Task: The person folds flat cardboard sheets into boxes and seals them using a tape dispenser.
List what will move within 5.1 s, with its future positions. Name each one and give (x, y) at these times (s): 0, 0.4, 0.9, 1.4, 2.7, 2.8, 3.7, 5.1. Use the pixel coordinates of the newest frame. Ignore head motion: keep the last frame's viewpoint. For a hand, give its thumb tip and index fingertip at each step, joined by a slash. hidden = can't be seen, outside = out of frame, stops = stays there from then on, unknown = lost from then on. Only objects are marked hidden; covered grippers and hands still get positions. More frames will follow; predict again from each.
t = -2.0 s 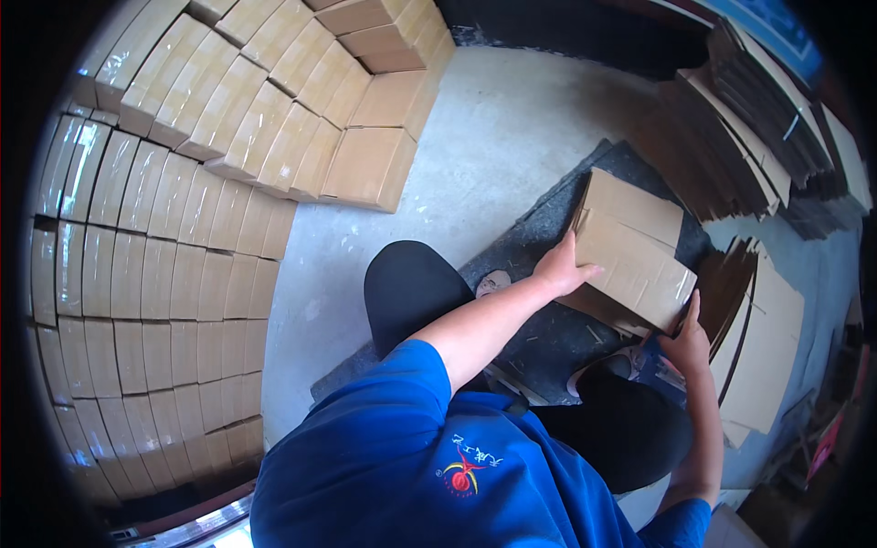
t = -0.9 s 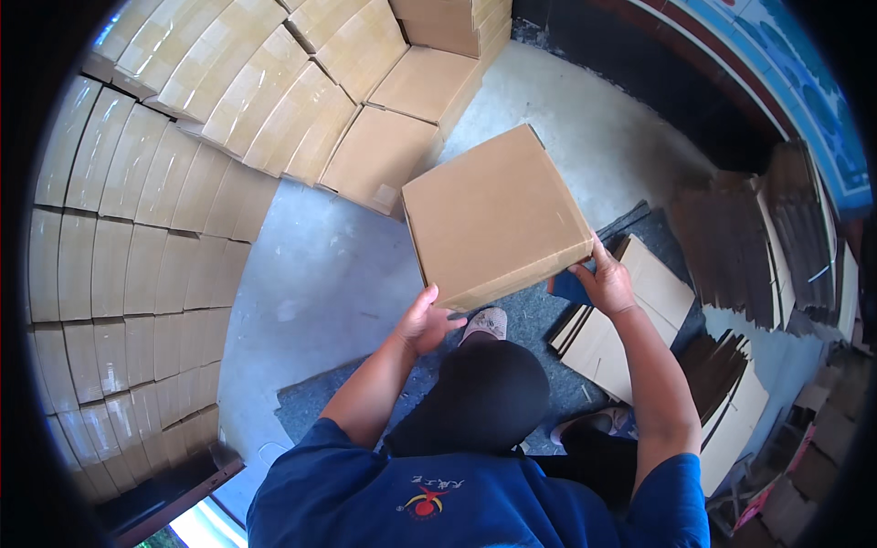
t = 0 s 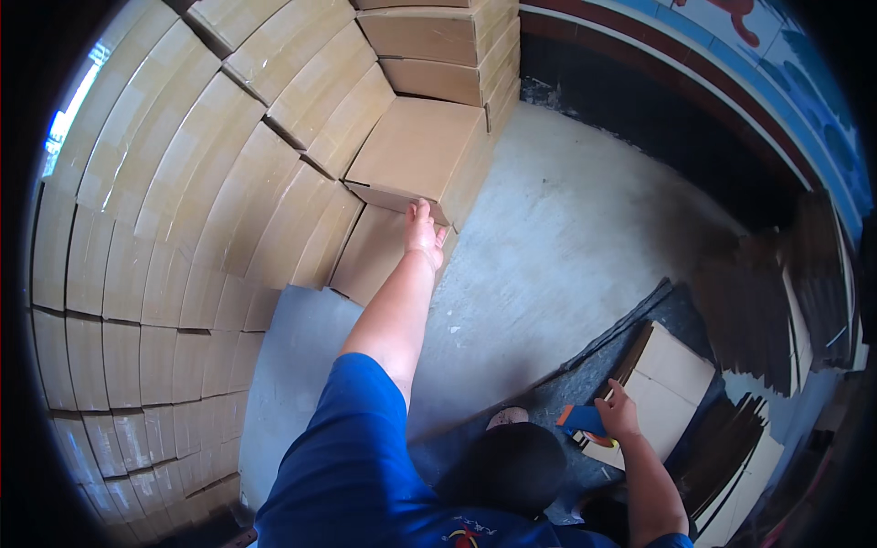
brown cardboard box blank: (658, 384) (658, 384) (658, 384) (658, 384) (646, 433) (645, 439) (657, 433) (643, 435)
blue and orange tape dispenser: (586, 423) (623, 420) (663, 457) (681, 471) (668, 514) (657, 517) (684, 505) (689, 485)
left hand: (425, 197)/(414, 200) (427, 228)/(418, 234) (541, 313)/(539, 311) (623, 416)/(617, 402) (606, 525)/(626, 489) (600, 532)/(621, 499) (636, 482)/(659, 454) (684, 439)/(700, 419)
right hand: (598, 404)/(612, 380) (632, 409)/(642, 393) (678, 455)/(679, 441) (694, 471)/(690, 464) (670, 506)/(669, 503) (653, 502)/(656, 500) (681, 485)/(680, 480) (699, 454)/(686, 458)

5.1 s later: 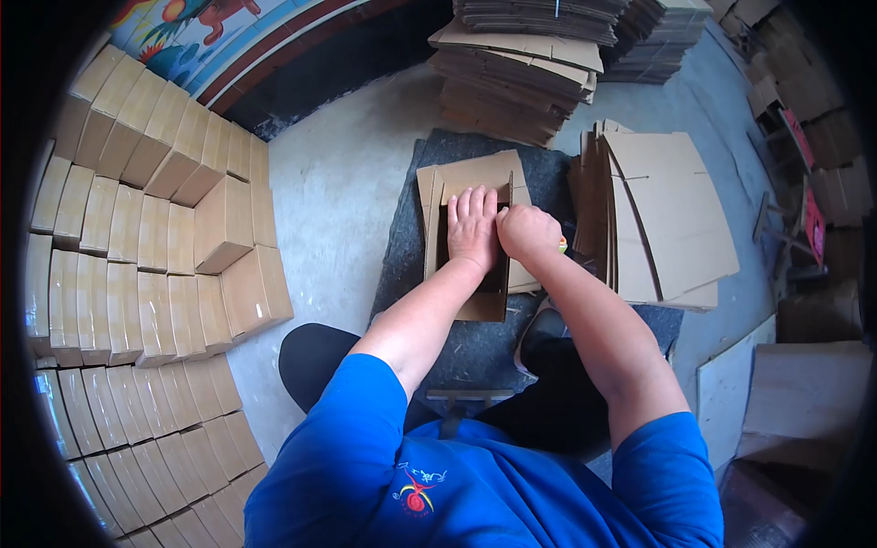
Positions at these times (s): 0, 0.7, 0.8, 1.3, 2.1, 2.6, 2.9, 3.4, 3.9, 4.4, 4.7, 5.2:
brown cardboard box blank: (477, 249) (477, 249) (477, 244) (478, 245) (488, 249) (491, 242) (475, 231) (459, 233) (459, 233) (473, 245) (478, 249) (471, 241)
blue and orange tape dispenser: (555, 244) (556, 230) (546, 224) (540, 256) (557, 233) (562, 238) (529, 205) (548, 196) (533, 202) (521, 205) stops
left hand: (500, 217)/(494, 189) (500, 264)/(444, 212) (508, 267)/(459, 213) (502, 265)/(473, 222) (494, 273)/(485, 230) (494, 289)/(478, 274) (468, 279)/(473, 254) (469, 159)/(498, 179) (430, 199)/(435, 205) (446, 210)/(451, 216) (440, 234)/(438, 228) (485, 196)/(475, 199)
right hand: (511, 211)/(517, 227) (500, 218)/(509, 226) (487, 221)/(498, 222) (486, 234)/(501, 199) (501, 233)/(509, 212) (519, 253)/(509, 219) (534, 195)/(537, 192) (576, 182)/(574, 179) (547, 191)/(555, 184) (536, 195)/(543, 191) (537, 199)/(545, 199) (527, 194)/(545, 197)

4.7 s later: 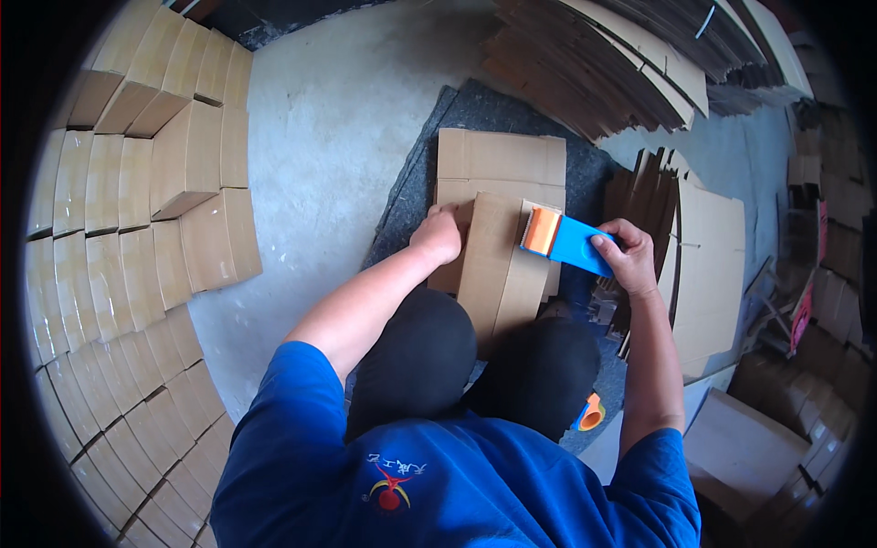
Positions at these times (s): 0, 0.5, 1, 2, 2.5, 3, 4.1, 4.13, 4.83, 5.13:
brown cardboard box blank: (504, 267) (506, 271) (503, 268) (507, 293) (507, 293) (507, 293) (510, 272) (512, 276) (502, 274) (499, 272)
blue and orange tape dispenser: (569, 238) (568, 240) (616, 249) (604, 250) (619, 354) (548, 369) (554, 333) (553, 334) (600, 351) (550, 338)
left hand: (455, 221)/(452, 209) (529, 205)/(513, 201) (524, 202)/(509, 198) (459, 166)/(457, 164) (554, 321)/(589, 339) (448, 317)/(454, 322) (452, 298)/(456, 268) (465, 310)/(472, 275) (509, 351)/(507, 292) (506, 351)/(504, 293)
right hand: (593, 240)/(597, 237) (589, 240)/(601, 240) (626, 247)/(642, 245) (619, 248)/(627, 244) (645, 384)/(647, 355) (559, 373)/(573, 364) (566, 338)/(578, 327) (565, 339)/(578, 326) (604, 353)/(622, 349) (551, 336)/(572, 332)

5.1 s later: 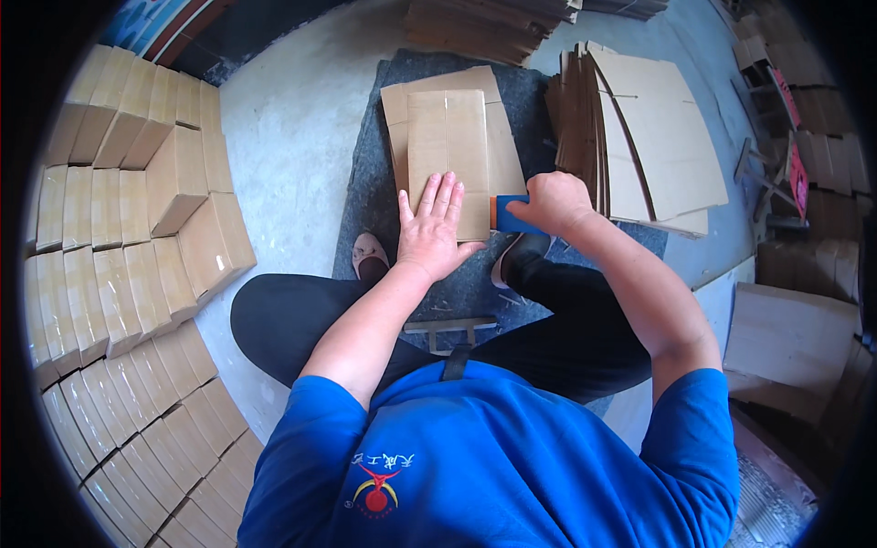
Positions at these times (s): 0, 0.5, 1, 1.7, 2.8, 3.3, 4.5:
blue and orange tape dispenser: (519, 214) (538, 226) (453, 290) (575, 201) (507, 189) (444, 154) (441, 153)
left hand: (482, 243)/(459, 182) (482, 239)/(457, 176) (449, 114)/(438, 90) (378, 157)/(366, 165) (428, 174)/(432, 179) (352, 149)/(352, 163) (403, 136)/(387, 152)
right hand: (518, 208)/(541, 205) (498, 234)/(495, 201) (442, 281)/(463, 256) (564, 196)/(572, 181) (517, 176)/(530, 172) (440, 144)/(470, 135) (436, 149)/(471, 140)

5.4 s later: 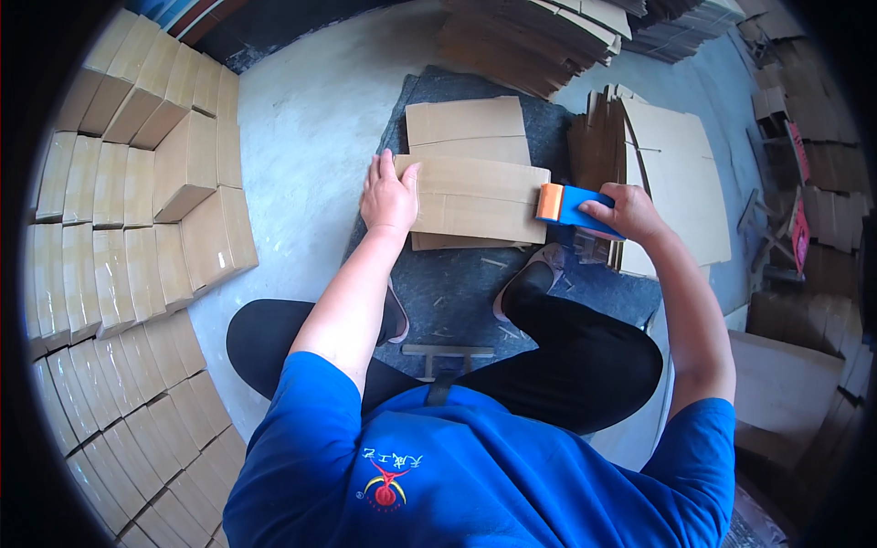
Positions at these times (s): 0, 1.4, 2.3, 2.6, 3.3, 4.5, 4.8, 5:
brown cardboard box blank: (471, 199) (462, 201) (462, 192) (478, 191) (467, 183) (270, 170) (251, 193) (220, 253)
blue and orange tape dispenser: (578, 208) (554, 210) (555, 212) (549, 250) (538, 243) (393, 201) (359, 193) (290, 211)
left hand: (416, 166)/(389, 157) (525, 225)/(528, 193) (531, 209)/(523, 180) (446, 193)/(401, 159) (388, 147)/(397, 169) (200, 262)/(220, 248) (226, 286)/(214, 269) (230, 317)/(228, 311)
right hand: (583, 207)/(605, 209) (554, 217)/(568, 219) (549, 237)/(544, 195) (547, 239)/(547, 190) (529, 228)/(525, 201) (384, 157)/(382, 150) (342, 182)/(346, 171) (279, 193)/(285, 189)

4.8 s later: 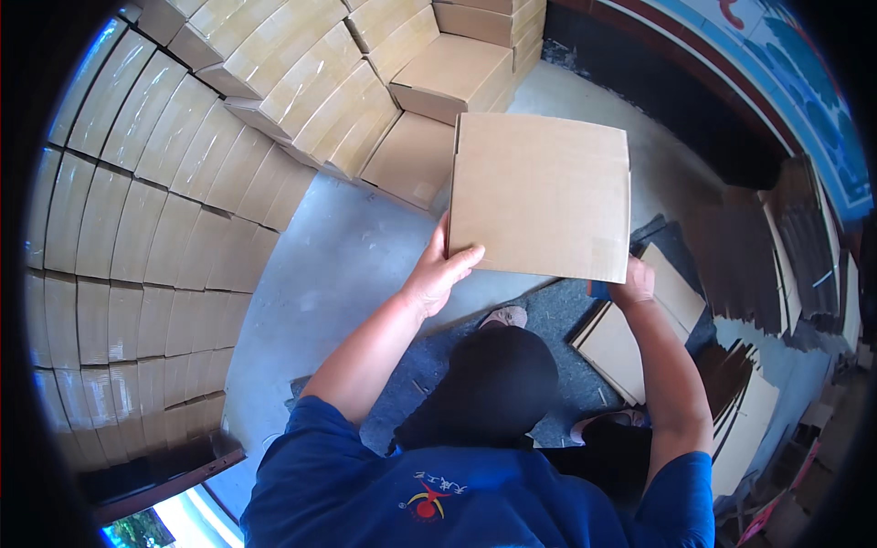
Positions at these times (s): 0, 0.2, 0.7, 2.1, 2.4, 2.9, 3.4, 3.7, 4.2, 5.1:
brown cardboard box blank: (540, 196) (445, 189) (400, 145) (408, 143) stops
brown cardboard box blank: (630, 336) (630, 336) (630, 336) (630, 336) (643, 327) (680, 346) (672, 385) (670, 384) (674, 381) (663, 358)
blue and orange tape dispenser: (603, 288) (542, 239) (578, 291) (679, 467) (684, 469) (676, 459) (658, 423) (657, 420) (658, 430) (690, 407)
left hand: (476, 253)/(457, 213) (417, 260)/(406, 245) (401, 190)/(385, 192) (595, 356)/(574, 331) (589, 355)/(568, 331) (630, 373)/(637, 350) (639, 422)/(640, 397) (668, 396)/(659, 384) (661, 364)/(646, 362) (640, 359)/(639, 346)
right hand: (601, 268)/(608, 263) (550, 218)/(554, 218) (587, 268)/(591, 264) (671, 485)/(688, 471) (675, 487)/(692, 471) (685, 458)/(685, 453) (673, 388)/(667, 399) (673, 387)/(670, 393) (680, 404)/(678, 398) (698, 366)/(697, 368)

